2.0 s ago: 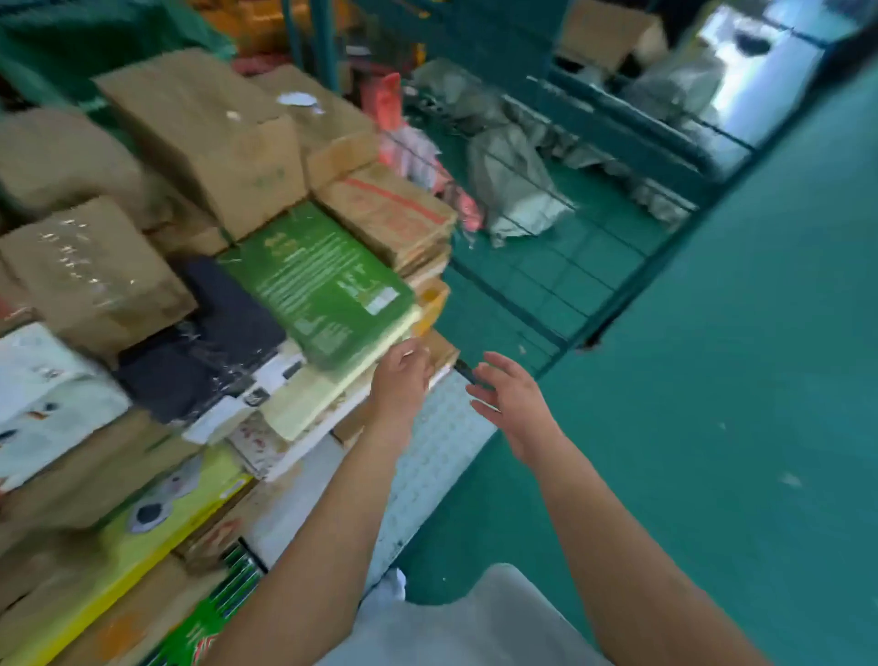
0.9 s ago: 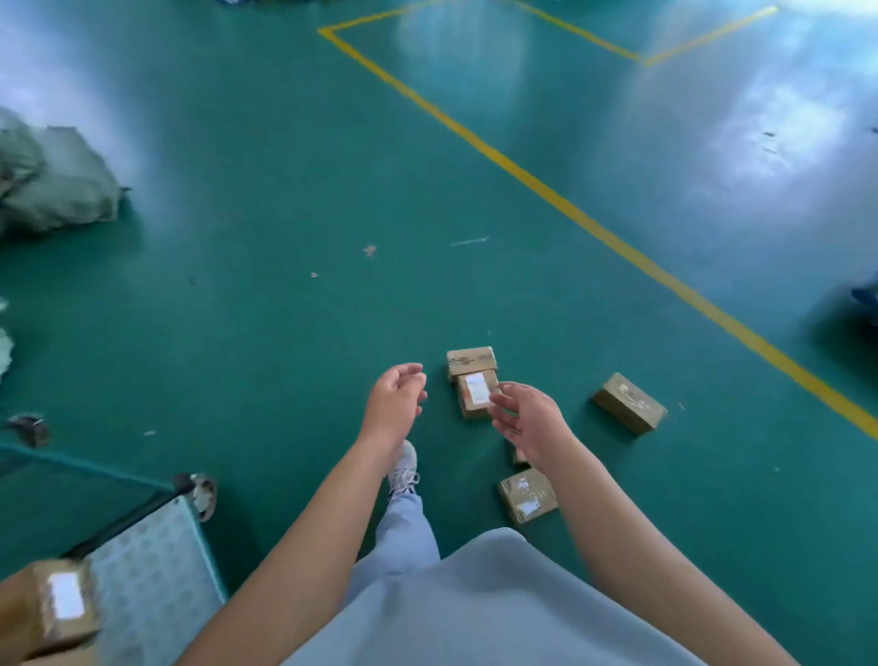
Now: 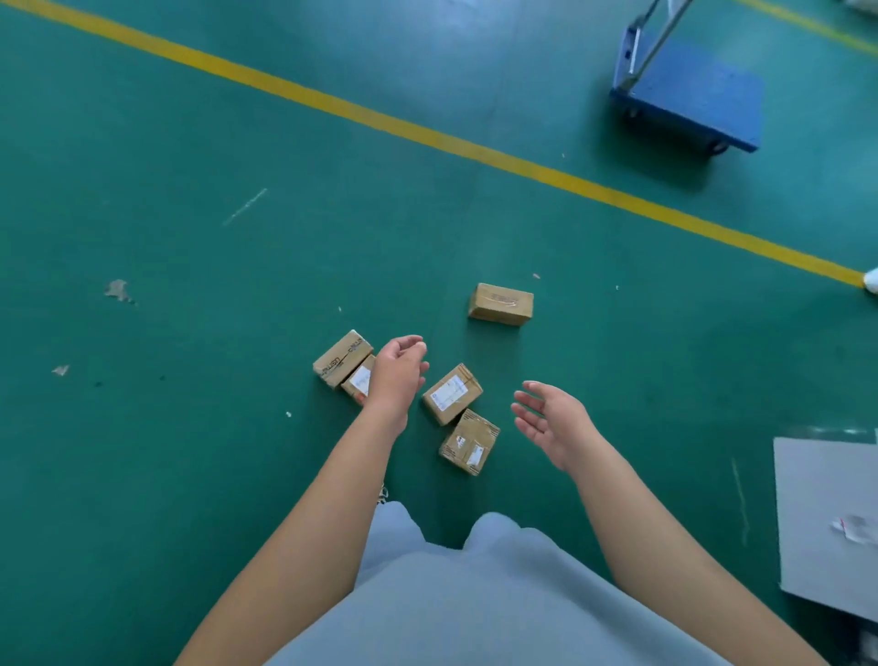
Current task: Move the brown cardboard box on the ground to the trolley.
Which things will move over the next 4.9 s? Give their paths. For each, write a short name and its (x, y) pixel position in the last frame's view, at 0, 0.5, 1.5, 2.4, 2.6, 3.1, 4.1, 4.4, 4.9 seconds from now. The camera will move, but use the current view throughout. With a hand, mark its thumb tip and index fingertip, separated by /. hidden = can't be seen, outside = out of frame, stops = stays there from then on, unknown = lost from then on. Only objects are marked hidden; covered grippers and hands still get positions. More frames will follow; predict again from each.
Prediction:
long brown cardboard box with purple print: (501, 305) (501, 305) (501, 305) (504, 321) (502, 308) (520, 269) outside outside outside
left hand: (419, 347)/(422, 343) (512, 271)/(512, 271) (494, 293)/(492, 295) (487, 317)/(475, 321) (485, 298)/(468, 313) (499, 261)/(488, 291) outside outside outside
right hand: (529, 389)/(523, 390) (591, 320)/(582, 325) (542, 305)/(538, 309) (530, 312)/(534, 318) (538, 287)/(534, 307) (570, 236)/(562, 253) outside outside outside

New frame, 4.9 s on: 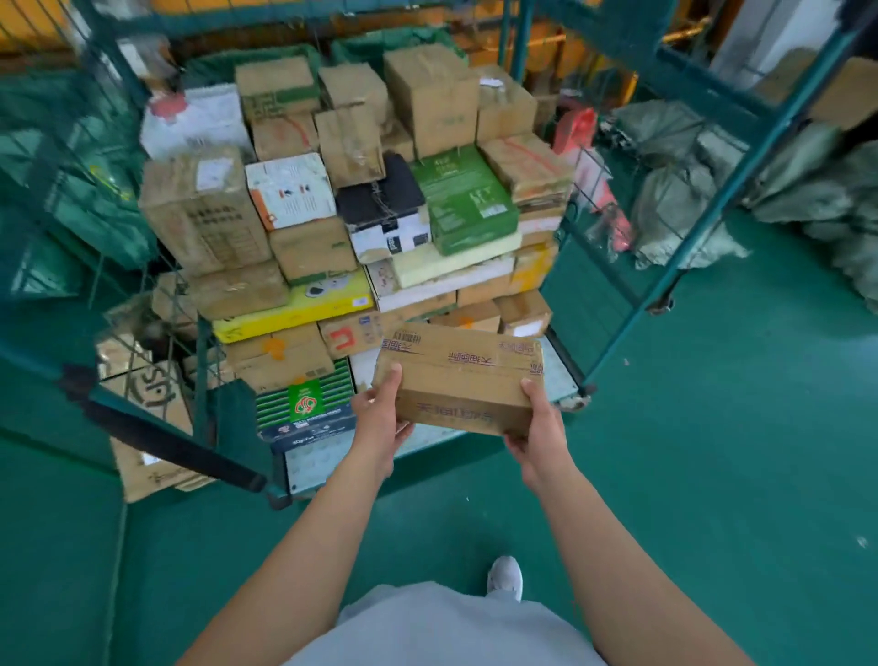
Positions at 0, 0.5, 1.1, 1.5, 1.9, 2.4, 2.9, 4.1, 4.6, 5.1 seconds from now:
long brown cardboard box with purple print: (460, 379) (480, 284) (447, 157) (453, 127) (443, 98) (448, 100) (452, 98) (476, 143) hidden hidden
left hand: (398, 368)/(387, 388) (417, 292)/(399, 316) (415, 171)/(397, 184) (460, 168)/(442, 170) (454, 146)/(438, 156) (457, 149)/(438, 160) (449, 157)/(437, 168) (437, 375)/(433, 376) outside outside
right hand: (522, 383)/(524, 396) (525, 298)/(520, 316) (490, 196)/(489, 212) (468, 170)/(478, 197) (446, 161)/(451, 183) (473, 158)/(487, 165) (462, 172)/(465, 170) (434, 324)/(435, 326) outside outside

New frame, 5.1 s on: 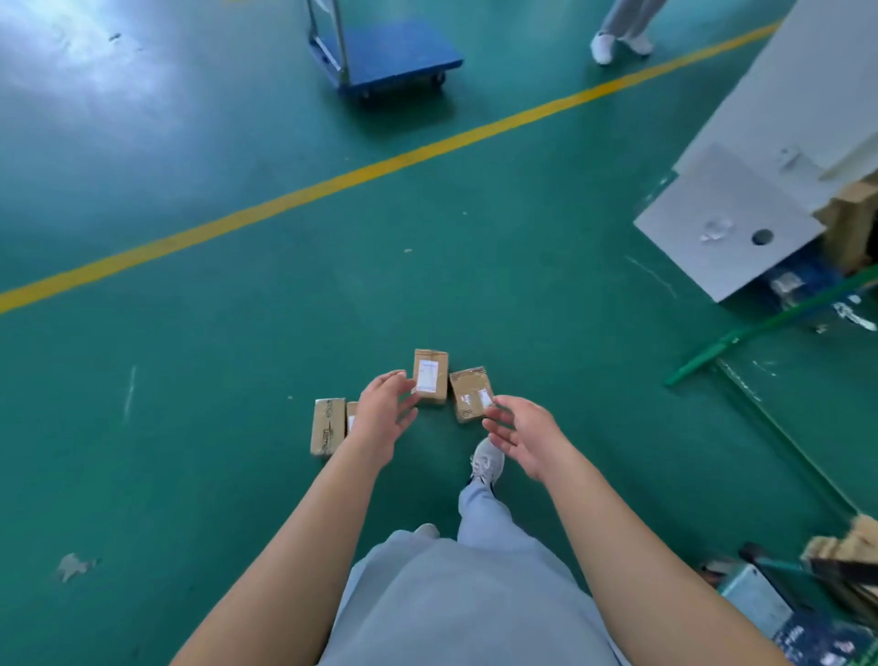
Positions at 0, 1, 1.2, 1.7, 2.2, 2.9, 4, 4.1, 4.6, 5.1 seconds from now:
taped brown box with two small torn labels: (472, 393) (472, 393) (472, 393) (472, 393) (478, 390) (511, 318) (714, 564) (752, 627) outside outside
left hand: (403, 378)/(408, 377) (442, 364)/(444, 366) (445, 380)/(448, 381) (458, 401)/(457, 400) (468, 394)/(458, 397) (507, 290)/(492, 294) (727, 523)/(716, 506) (772, 591)/(760, 566) outside outside
right hand: (498, 401)/(492, 404) (503, 357)/(500, 360) (493, 371)/(490, 374) (491, 394)/(489, 396) (484, 387)/(495, 396) (525, 303)/(517, 317) (736, 587)/(724, 597) (781, 662)/outside outside outside

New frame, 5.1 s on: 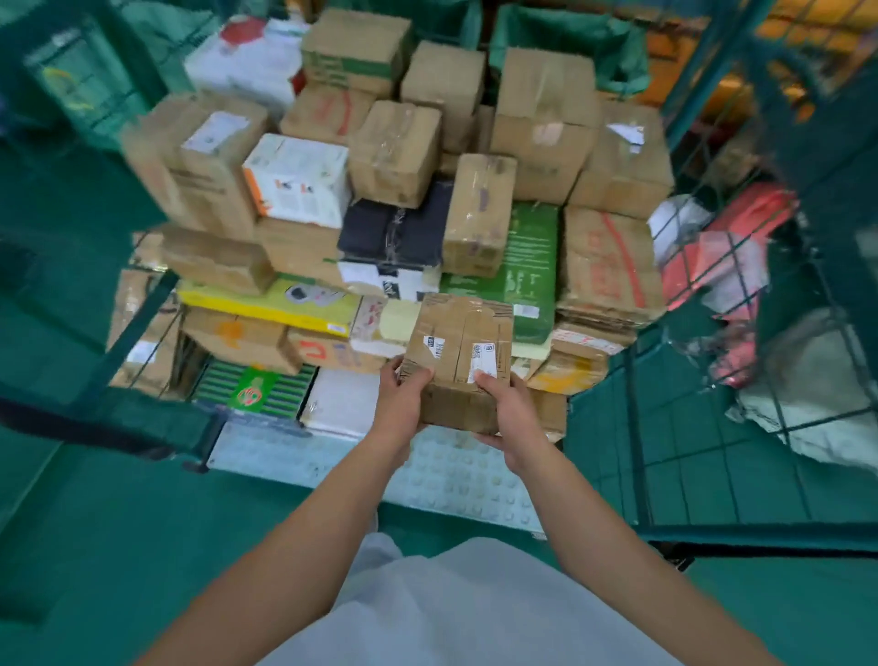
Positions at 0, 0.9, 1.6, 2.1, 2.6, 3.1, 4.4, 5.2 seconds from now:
taped brown box with two small torn labels: (460, 360) (565, 252) (547, 205) (545, 212) stops
left hand: (428, 368)/(410, 357) (536, 255)/(513, 258) (538, 227)/(514, 210) (494, 263)/(483, 249) (310, 461)/(293, 447) outside outside outside
right hand: (475, 368)/(496, 369) (594, 255)/(612, 285) (569, 231)/(580, 239) (530, 271)/(529, 271) (353, 417)/(350, 419) outside outside outside

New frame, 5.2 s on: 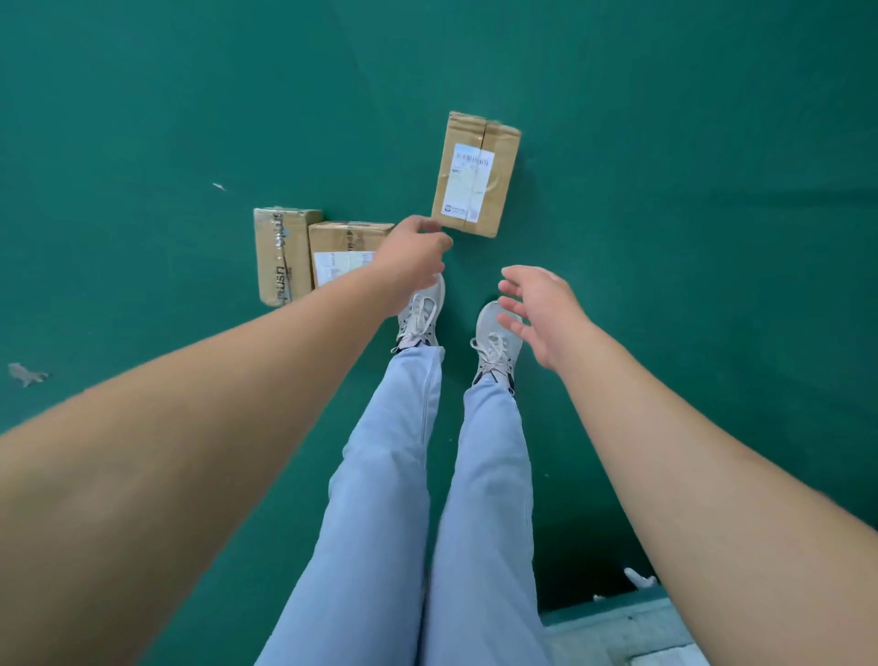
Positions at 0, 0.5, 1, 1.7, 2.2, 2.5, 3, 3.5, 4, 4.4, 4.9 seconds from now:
brown box with a large white shipping label: (476, 174) (476, 174) (481, 211) (708, 402) outside outside outside outside outside outside outside
left hand: (442, 240)/(439, 229) (447, 219)/(426, 199) (468, 196)/(449, 202) outside/(739, 306) unknown
right hand: (505, 274)/(505, 276) (491, 238)/(509, 228) (504, 219)/(508, 244) outside/(801, 483) unknown

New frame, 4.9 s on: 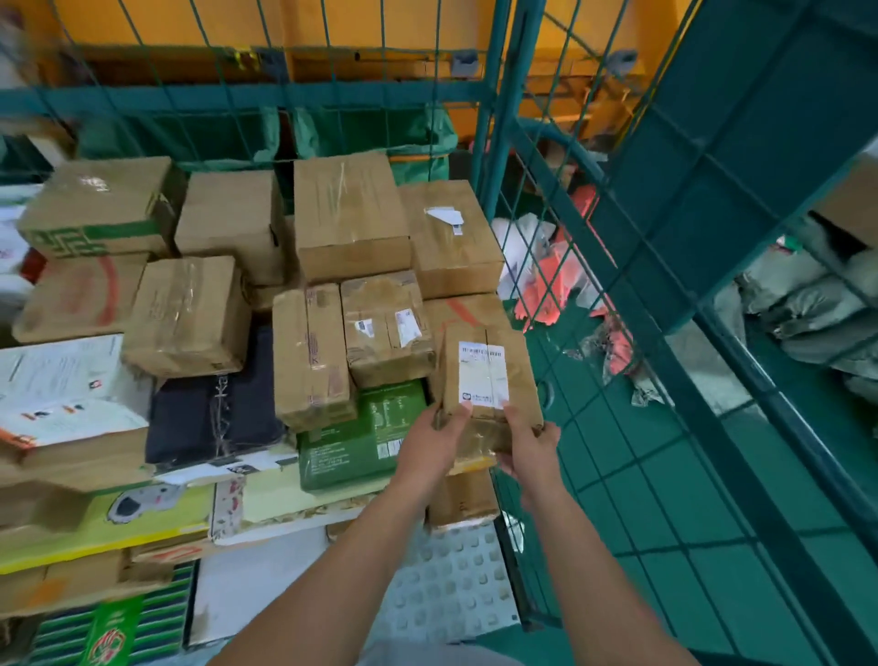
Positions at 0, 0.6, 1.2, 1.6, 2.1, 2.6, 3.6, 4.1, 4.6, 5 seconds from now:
brown box with a large white shipping label: (486, 386) (486, 342) (482, 326) (482, 326) hidden hidden hidden hidden hidden hidden
left hand: (470, 396)/(451, 395) (501, 382)/(486, 362) (489, 385)/(466, 373) (362, 520)/(349, 511) outside unknown
right hand: (503, 398)/(526, 420) (521, 373)/(520, 380) (498, 380)/(488, 380) (383, 500)/(378, 502) outside unknown

